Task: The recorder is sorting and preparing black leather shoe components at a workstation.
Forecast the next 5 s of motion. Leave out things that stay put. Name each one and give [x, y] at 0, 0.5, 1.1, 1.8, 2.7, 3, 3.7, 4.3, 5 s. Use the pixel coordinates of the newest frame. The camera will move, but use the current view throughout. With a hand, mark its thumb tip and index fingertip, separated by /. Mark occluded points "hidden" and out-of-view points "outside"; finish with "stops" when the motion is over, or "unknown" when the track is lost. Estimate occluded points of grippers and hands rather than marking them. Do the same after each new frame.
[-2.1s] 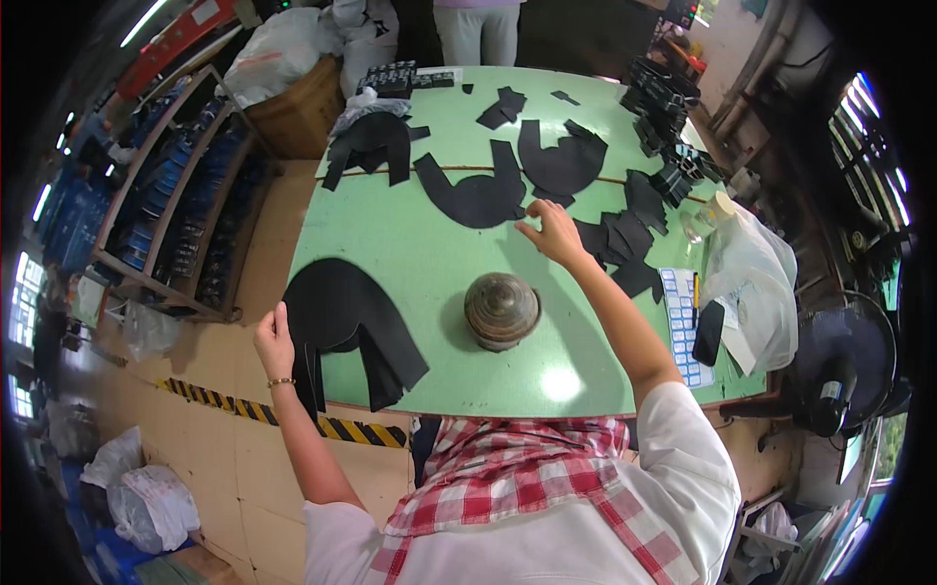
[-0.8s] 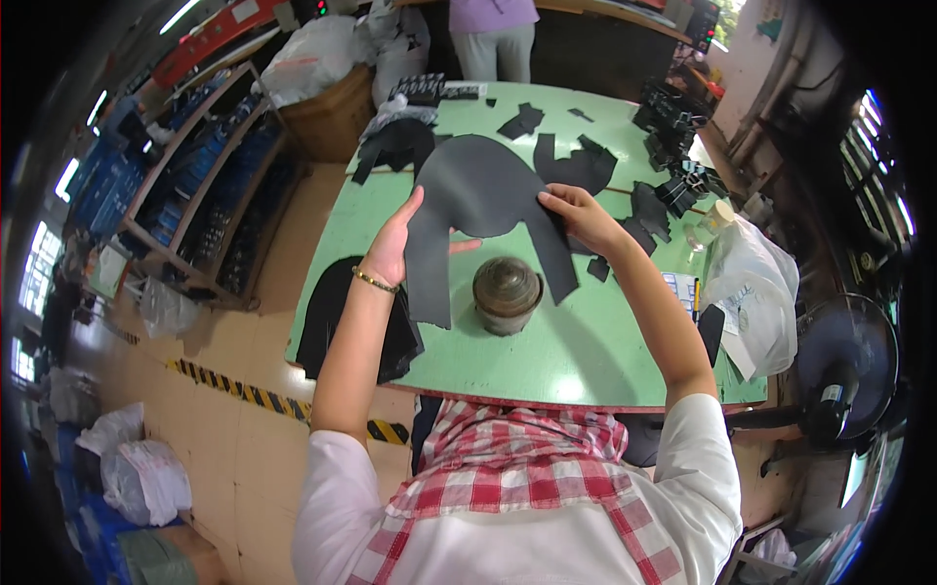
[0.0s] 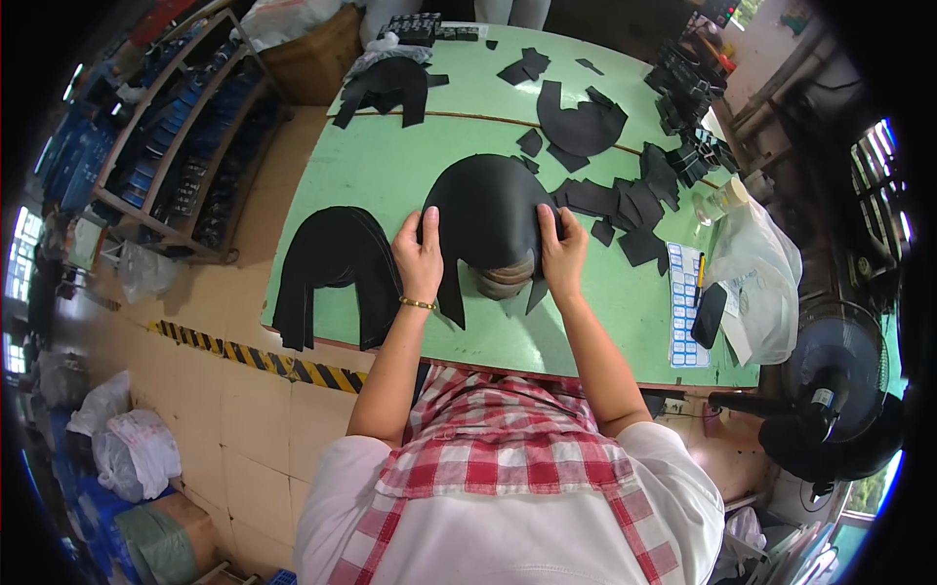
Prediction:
black U-shaped leather shoe upper: [488, 209] [507, 243] [497, 268] [335, 244] stops
black U-shaped leather shoe upper: [581, 132] [581, 132] [581, 132] [599, 126] [454, 97] [489, 131] [496, 192] [490, 182] [485, 202]
left hand: [432, 210]/[425, 236] [463, 234]/[451, 260] [441, 257]/[440, 276] [283, 246]/[268, 242] [431, 102]/[467, 90] [422, 127]/[470, 132] [429, 175]/[468, 181] [427, 197]/[463, 193] [433, 203]/[433, 213]
right hand: [541, 208]/[557, 236] [548, 239]/[556, 267] [545, 261]/[538, 283] [567, 132]/[568, 129] [468, 118]/[458, 53] [565, 105]/[507, 133] [589, 180]/[547, 191] [555, 184]/[545, 187] [536, 191]/[538, 196]

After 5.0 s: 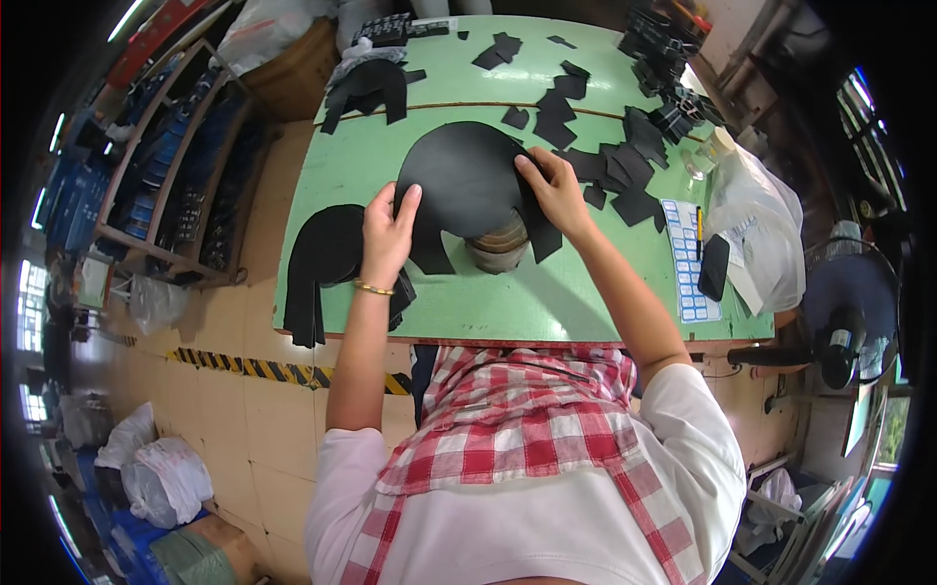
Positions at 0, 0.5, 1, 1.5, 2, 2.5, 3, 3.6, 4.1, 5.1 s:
black U-shaped leather shoe upper: [466, 177] [482, 198] [495, 218] [498, 235] [498, 235] [497, 216] [492, 228] [497, 248] [519, 285] [521, 287]
left hand: [417, 187]/[420, 198] [439, 201]/[433, 226] [454, 215]/[448, 240] [456, 228]/[457, 251] [444, 230]/[442, 258] [447, 207]/[429, 241] [452, 214]/[439, 247] [455, 230]/[448, 263] [472, 252]/[457, 285] [463, 256]/[444, 290]
right hand: [517, 162]/[521, 168] [525, 183]/[543, 209] [537, 207]/[549, 231] [542, 216]/[545, 239] [551, 216]/[542, 237] [552, 197]/[553, 214] [525, 206]/[538, 229] [535, 221]/[536, 240] [534, 248]/[532, 245] [539, 253]/[523, 260]

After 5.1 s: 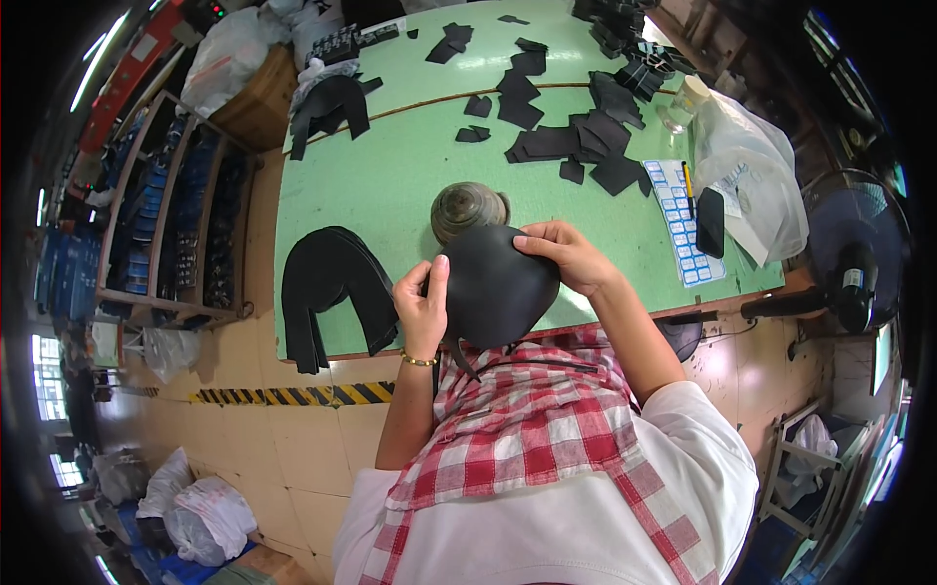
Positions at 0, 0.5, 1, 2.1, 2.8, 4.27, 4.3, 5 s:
black U-shaped leather shoe upper: [498, 284] [500, 292] [493, 299] [450, 335] [439, 330] [406, 316] stops
left hand: [442, 259]/[430, 295] [442, 267]/[430, 300] [444, 280]/[428, 312] [417, 302]/[418, 314] [394, 303]/[395, 317] [364, 322]/[374, 328] [358, 325]/[369, 332] [352, 332]/[365, 341]
right hand: [519, 242]/[505, 252] [519, 252]/[506, 261] [494, 263]/[496, 269] [431, 276]/[451, 300] [445, 282]/[454, 292] [436, 273]/[443, 284] stops

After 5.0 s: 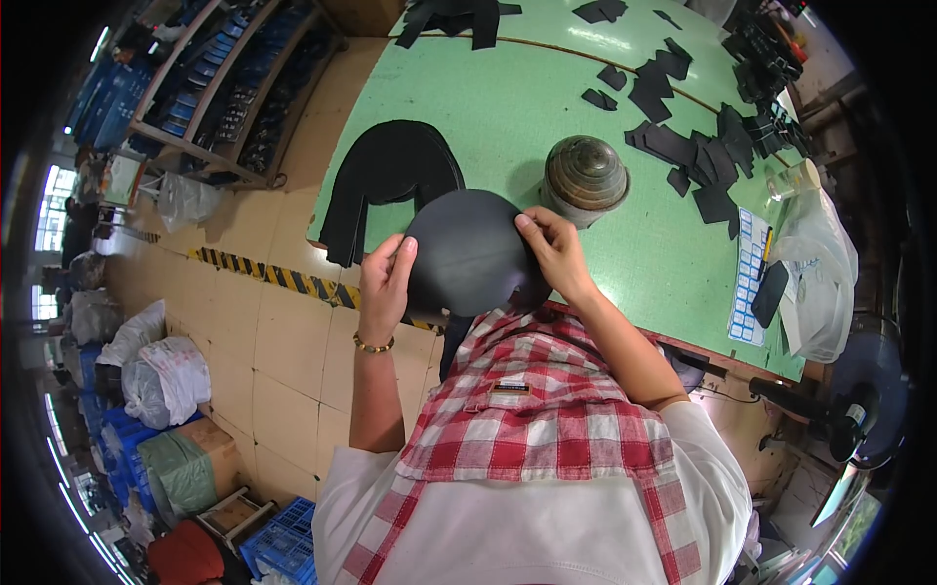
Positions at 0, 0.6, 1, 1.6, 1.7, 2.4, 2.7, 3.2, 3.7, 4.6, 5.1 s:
black U-shaped leather shoe upper: [470, 252] [570, 156] [579, 173] [580, 197] [580, 199] [574, 209] [547, 262] [541, 277] [553, 287] [581, 297] [583, 295]
left hand: [411, 241]/[419, 256] [521, 126]/[507, 150] [534, 145]/[518, 173] [535, 168]/[525, 193] [533, 170]/[525, 195] [529, 186]/[520, 214] [509, 220]/[521, 223] [523, 237]/[525, 235] [540, 247]/[540, 243] [586, 252]/[582, 251] [583, 252]/[581, 254]
right hand: [519, 221]/[517, 232] [618, 139]/[629, 174] [623, 155]/[631, 190] [626, 180]/[624, 207] [626, 181]/[623, 208] [624, 189]/[616, 211] [606, 229]/[602, 257] [578, 247]/[573, 256] [561, 259]/[556, 257] [601, 264]/[592, 271] [614, 261]/[604, 271]

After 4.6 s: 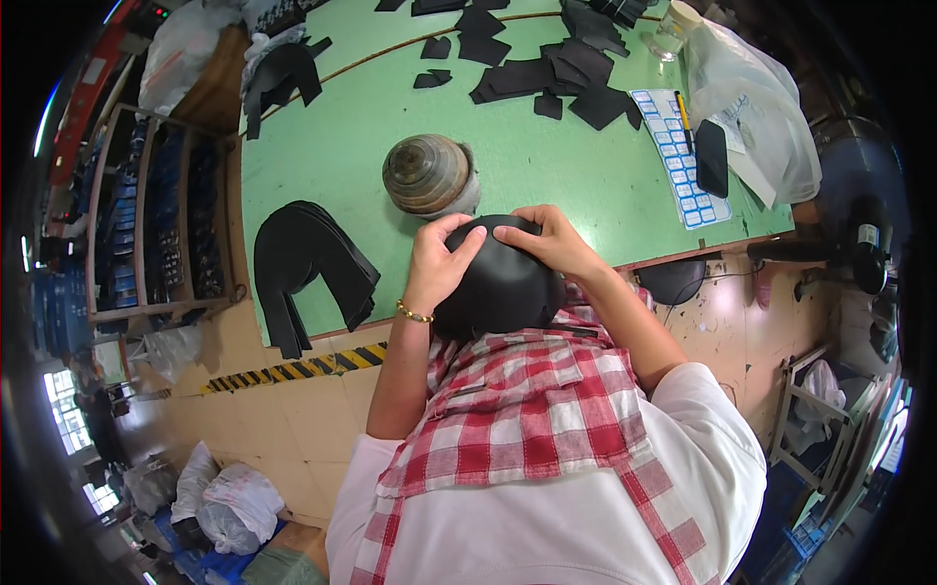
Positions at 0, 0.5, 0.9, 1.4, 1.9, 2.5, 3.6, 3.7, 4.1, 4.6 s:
left hand: [482, 232]/[480, 232] [476, 235]/[479, 236] [467, 241]/[471, 242] [464, 247]/[472, 244] [473, 251]/[460, 242] [478, 252]/[466, 231] [466, 253]/[460, 236] [471, 252]/[464, 235] stops

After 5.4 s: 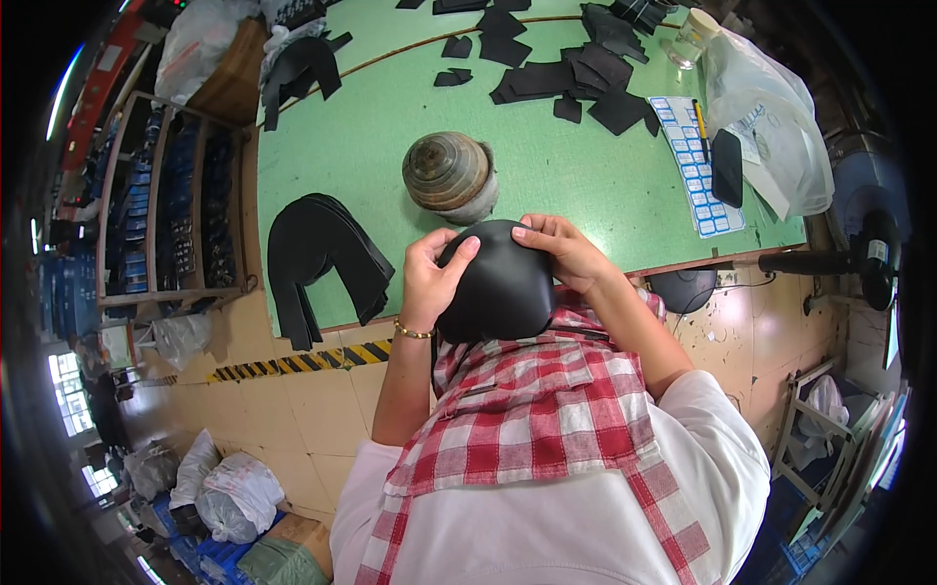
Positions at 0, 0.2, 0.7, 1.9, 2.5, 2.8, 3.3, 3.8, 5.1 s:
black U-shaped leather shoe upper: [498, 281] [498, 281] [497, 281] [301, 144] [309, 242] [309, 242] [317, 232] [329, 240] hidden
left hand: [474, 243]/[473, 249] [474, 245]/[472, 252] [471, 247]/[470, 253] [256, 326]/[237, 313] [300, 324]/[276, 321] [330, 296]/[269, 279] [316, 280]/[276, 245] [323, 286]/[290, 249] [514, 74]/[500, 74]
right hand: [516, 232]/[519, 239] [516, 236]/[520, 241] [512, 236]/[513, 242] [264, 108]/[266, 104] outside [331, 197]/[296, 170] [351, 259]/[336, 189] [358, 275]/[344, 206] [385, 209]/[383, 196]

